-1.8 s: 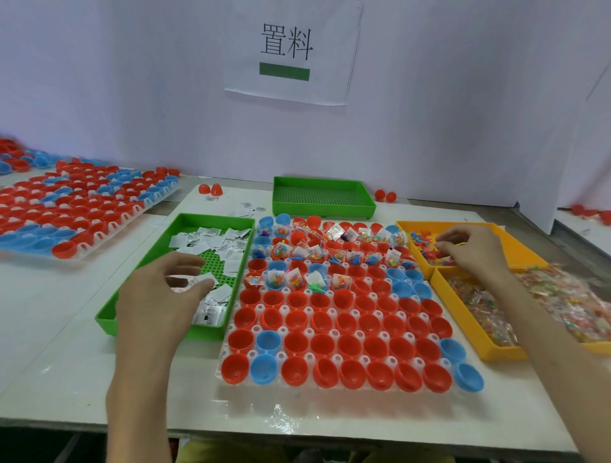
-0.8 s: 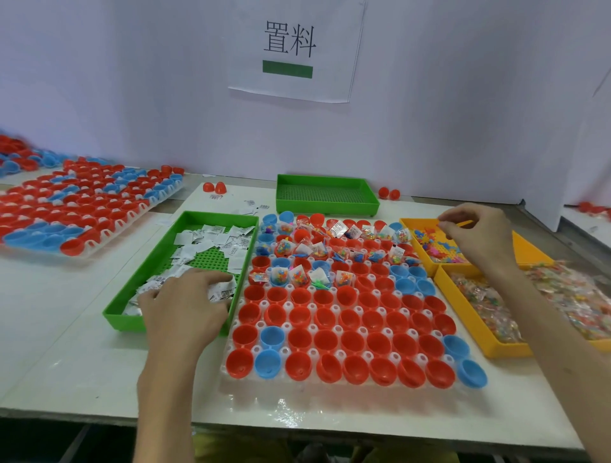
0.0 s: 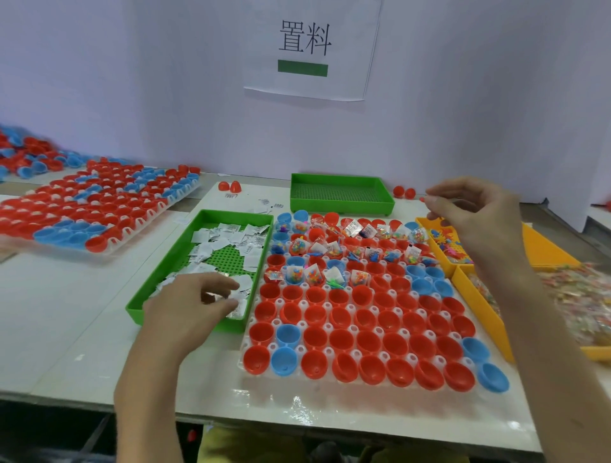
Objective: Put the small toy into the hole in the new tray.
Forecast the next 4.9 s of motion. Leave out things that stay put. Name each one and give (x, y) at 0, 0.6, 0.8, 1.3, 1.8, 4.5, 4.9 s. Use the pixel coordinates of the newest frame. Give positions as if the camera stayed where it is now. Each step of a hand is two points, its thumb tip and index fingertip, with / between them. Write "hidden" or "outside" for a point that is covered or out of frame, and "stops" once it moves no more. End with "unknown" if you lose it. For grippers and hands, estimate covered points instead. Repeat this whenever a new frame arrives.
white paper packet: hidden (227, 271) (233, 267) (199, 273) (213, 258) (334, 269) (358, 251)
small red toy: (424, 200) (403, 231) (398, 238) hidden hidden hidden (375, 241)
left hand: (241, 300)/(245, 283) (217, 273)/(226, 260) (224, 264)/(226, 267) (235, 258)/(215, 271) (227, 252)/(220, 256) unknown
right hand: (426, 192)/(431, 187) (406, 233)/(407, 225) (400, 241)/(401, 232) (385, 238)/(390, 231) (373, 232)/(387, 223) (351, 262)/(341, 250) (362, 246)/(364, 227)

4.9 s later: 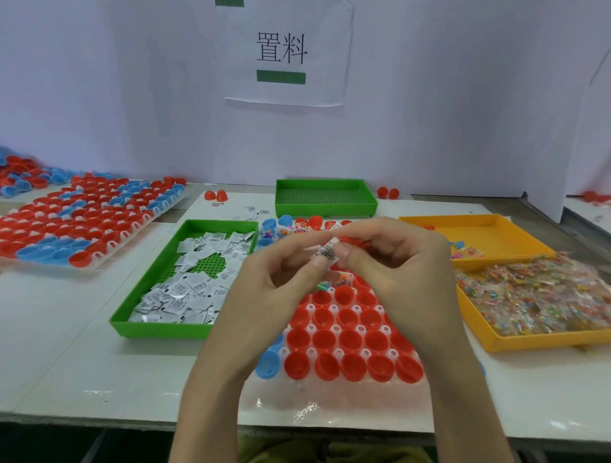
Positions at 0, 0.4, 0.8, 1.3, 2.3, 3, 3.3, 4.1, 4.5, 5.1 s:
white paper packet: (328, 251) (323, 250) (317, 260) (311, 255) (335, 251) (323, 243) (333, 250) (364, 274) (363, 279) (365, 279)
small red toy: (345, 242) (344, 237) (324, 260) (325, 262) (344, 253) (330, 244) (338, 251) hidden hidden hidden
clear bag of colorful bits: hidden hidden hidden hidden (381, 229) (333, 263) (342, 255) (362, 279) stops
left hand: (333, 257)/(346, 237) (314, 242)/(317, 237) (312, 240)/(327, 240) (316, 260)/(321, 249) (335, 253)/(334, 233) (332, 249)/(327, 234) (336, 255)/(337, 241) (251, 238)/(265, 232) (250, 239)/(261, 232) (226, 250)/(237, 247)
right hand: (334, 247)/(332, 229) (331, 247)/(331, 218) (328, 261)/(323, 246) (426, 238)/(427, 230) (383, 233)/(383, 219) (337, 248)/(331, 236) (342, 255)/(340, 244) (365, 270)/(361, 274) (358, 281)/(354, 277) (361, 285)/(353, 272)

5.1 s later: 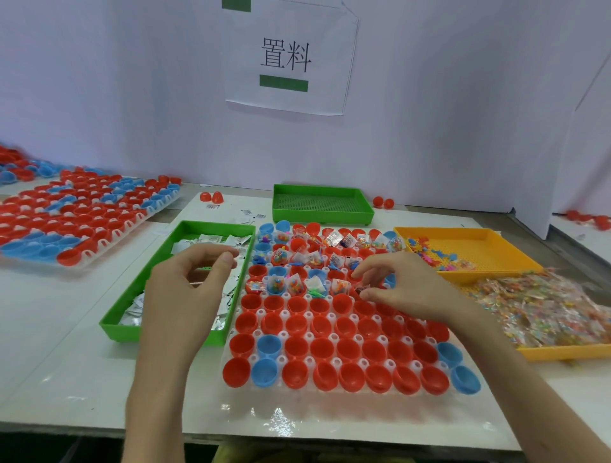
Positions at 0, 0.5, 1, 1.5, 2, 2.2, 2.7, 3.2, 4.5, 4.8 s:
white paper packet: hidden hidden hidden hidden hidden (228, 259) (339, 258) (340, 265) (343, 275) (339, 274)
small pink toy: hidden hidden hidden hidden (452, 249) (443, 231) (387, 272) (354, 271) (346, 273) (343, 272)
left hand: (227, 254)/(239, 252) (230, 303)/(238, 281) (230, 317)/(238, 293) (227, 314)/(235, 289) (223, 273)/(228, 260) (242, 259)/(243, 248) (348, 276)/(338, 229) (345, 270)/(353, 237) (344, 267)/(356, 242) (335, 269)/(353, 249)
right hand: (359, 294)/(351, 280) (430, 259)/(435, 251) (435, 260)/(428, 255) (438, 257)/(440, 255) (450, 234)/(449, 234) (444, 221)/(442, 219) (395, 275)/(390, 248) (359, 270)/(368, 247) (476, 261)/(474, 256) (458, 297)/(443, 285)

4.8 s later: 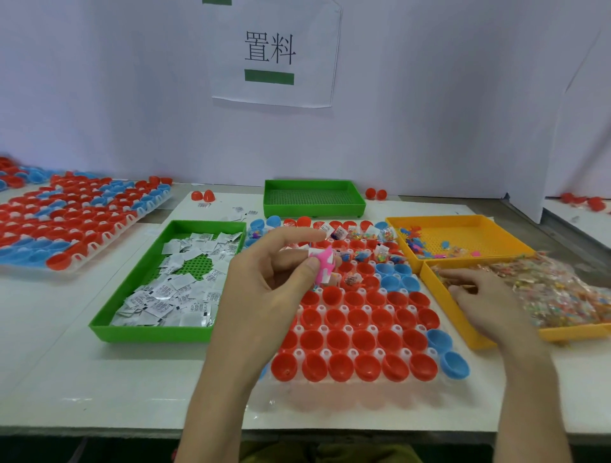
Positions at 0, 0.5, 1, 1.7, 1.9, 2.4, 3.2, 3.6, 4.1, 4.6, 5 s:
white paper packet: (321, 265) (326, 266) (331, 269) (314, 252) (307, 246) (304, 245) (381, 239) (365, 271) (367, 280) stops
small pink toy: (325, 263) (329, 264) (333, 268) (317, 250) (311, 244) (306, 241) (379, 239) (365, 272) (365, 280) stops
clear bag of colorful bits: hidden (488, 269) (385, 248) (324, 233) (333, 236) (353, 242) (380, 252) hidden hidden hidden hidden
left hand: (317, 261)/(332, 239) (327, 261)/(340, 238) (328, 268)/(340, 240) (316, 251)/(321, 217) (311, 244)/(311, 205) (305, 242)/(294, 204) (276, 240)/(277, 228) (222, 301)/(226, 288) (206, 302)/(220, 289) (206, 311)/(215, 288) (206, 315)/(220, 290)
right hand: (449, 283)/(434, 272) (476, 261)/(476, 254) (394, 236)/(388, 225) (331, 236)/(330, 228) (319, 237)/(318, 225) (305, 248)/(314, 227) (378, 245)/(387, 228) (368, 273)/(365, 266) (373, 282)/(363, 280) (366, 283)/(360, 276) (416, 262)/(415, 251)

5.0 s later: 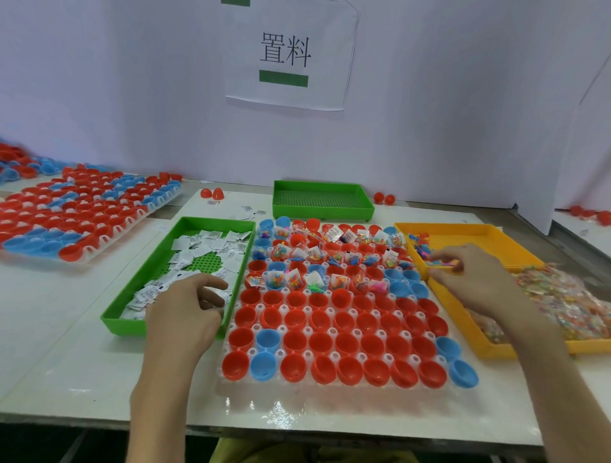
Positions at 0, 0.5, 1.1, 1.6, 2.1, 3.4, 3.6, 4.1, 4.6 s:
white paper packet: hidden (205, 283) (204, 280) (299, 268) (324, 271) (341, 218) (339, 216) (361, 224) (348, 222)
clear bag of colorful bits: hidden (460, 282) (408, 237) (319, 284) (336, 272) (339, 220) (338, 219) (361, 230) (354, 224)
small dark blue toy: hidden hidden hidden hidden hidden (415, 209) (355, 238) hidden hidden
left hand: (215, 312)/(230, 288) (205, 283)/(212, 271) (200, 264)/(204, 261) (290, 254)/(292, 248) (326, 274)/(329, 257) (353, 217)/(331, 207) (342, 221)/(324, 208) (370, 227)/(343, 216) (352, 228)/(340, 217)
right hand: (426, 269)/(424, 258) (461, 283)/(460, 283) (413, 230)/(417, 237) (324, 282)/(322, 276) (342, 268)/(343, 256) (411, 217)/(404, 195) (358, 235)/(351, 209) (372, 224)/(373, 212) (355, 232)/(360, 212)

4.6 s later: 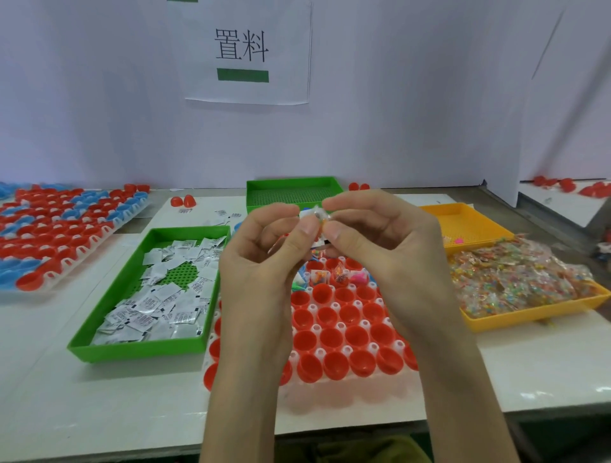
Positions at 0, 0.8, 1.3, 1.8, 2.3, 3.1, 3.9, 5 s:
white paper packet: (313, 218) (324, 237) (326, 247) (317, 250) (373, 228) (386, 269) (380, 277) (380, 275)
clear bag of colorful bits: (319, 219) (336, 237) (328, 246) (320, 246) (374, 225) (386, 271) hidden (380, 277)
small dark blue toy: hidden (329, 227) (335, 242) (330, 244) (366, 220) hidden hidden hidden
left hand: (317, 223)/(304, 213) (324, 253)/(320, 237) (322, 248)/(324, 237) (315, 248)/(314, 237) (285, 230)/(286, 217) (199, 285)/(206, 282) (203, 308)/(207, 289) (194, 285)/(195, 280)
right hand: (322, 227)/(324, 205) (324, 248)/(324, 222) (322, 259)/(323, 236) (315, 256)/(319, 240) (373, 225)/(385, 214) (381, 265)/(381, 261) (372, 275)/(371, 279) (441, 277)/(439, 273)

